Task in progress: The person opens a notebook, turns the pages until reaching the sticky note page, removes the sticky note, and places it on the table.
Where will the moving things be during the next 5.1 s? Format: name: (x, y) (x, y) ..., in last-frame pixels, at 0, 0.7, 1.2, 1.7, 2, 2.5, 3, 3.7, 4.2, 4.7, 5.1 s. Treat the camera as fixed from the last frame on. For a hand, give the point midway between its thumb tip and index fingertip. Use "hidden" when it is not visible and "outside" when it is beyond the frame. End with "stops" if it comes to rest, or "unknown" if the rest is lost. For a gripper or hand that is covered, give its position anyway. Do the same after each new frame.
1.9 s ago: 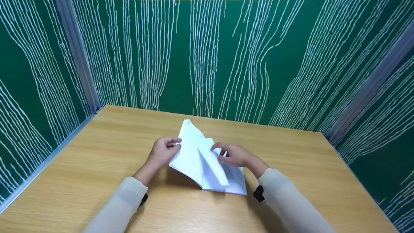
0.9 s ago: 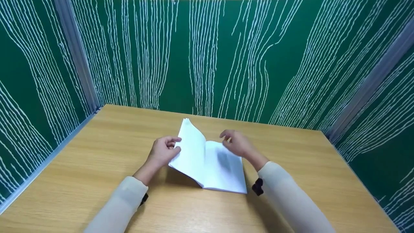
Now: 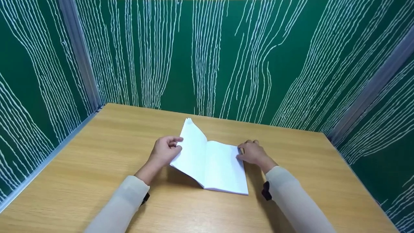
right hand: (246, 151) (244, 151) (245, 147) (239, 144) (232, 147) (222, 149) (212, 152) (229, 146) (246, 150) stops

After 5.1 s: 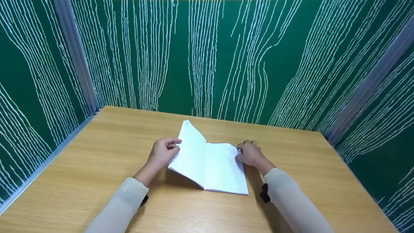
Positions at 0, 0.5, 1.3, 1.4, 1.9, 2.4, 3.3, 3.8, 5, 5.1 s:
right hand: (244, 152) (244, 151) (243, 153) (244, 153) (243, 153) (241, 153) (225, 147) (216, 149) (214, 154) (217, 151)

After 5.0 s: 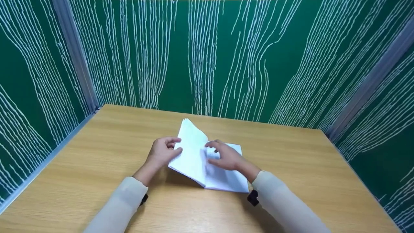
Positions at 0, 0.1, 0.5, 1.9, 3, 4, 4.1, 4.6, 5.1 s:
right hand: (214, 152) (218, 150) (238, 147) (240, 148) (216, 157) (231, 143) (235, 142) (245, 149) (245, 152)

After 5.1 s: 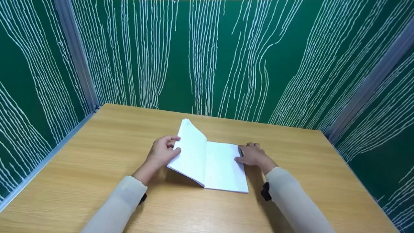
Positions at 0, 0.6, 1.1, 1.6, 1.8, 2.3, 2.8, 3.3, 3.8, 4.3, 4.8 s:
right hand: (245, 152) (244, 152) (244, 153) (243, 147) (240, 143) (229, 143) (215, 153) (214, 154) (238, 146) (245, 151) (245, 151)

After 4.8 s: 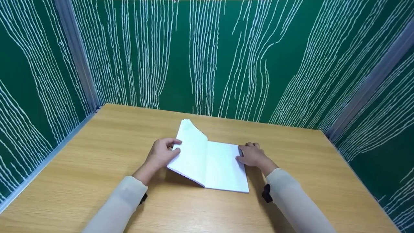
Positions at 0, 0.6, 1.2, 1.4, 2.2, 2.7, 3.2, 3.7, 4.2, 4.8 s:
right hand: (246, 151) (243, 151) (237, 146) (234, 146) (216, 160) (209, 159) (227, 149) (242, 148) (245, 151) (245, 151)

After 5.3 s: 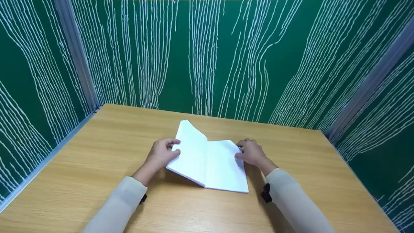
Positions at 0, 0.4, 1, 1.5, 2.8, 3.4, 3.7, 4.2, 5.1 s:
right hand: (243, 150) (246, 145) (248, 145) (245, 146) (217, 155) (210, 157) (216, 151) (241, 148) (245, 150)

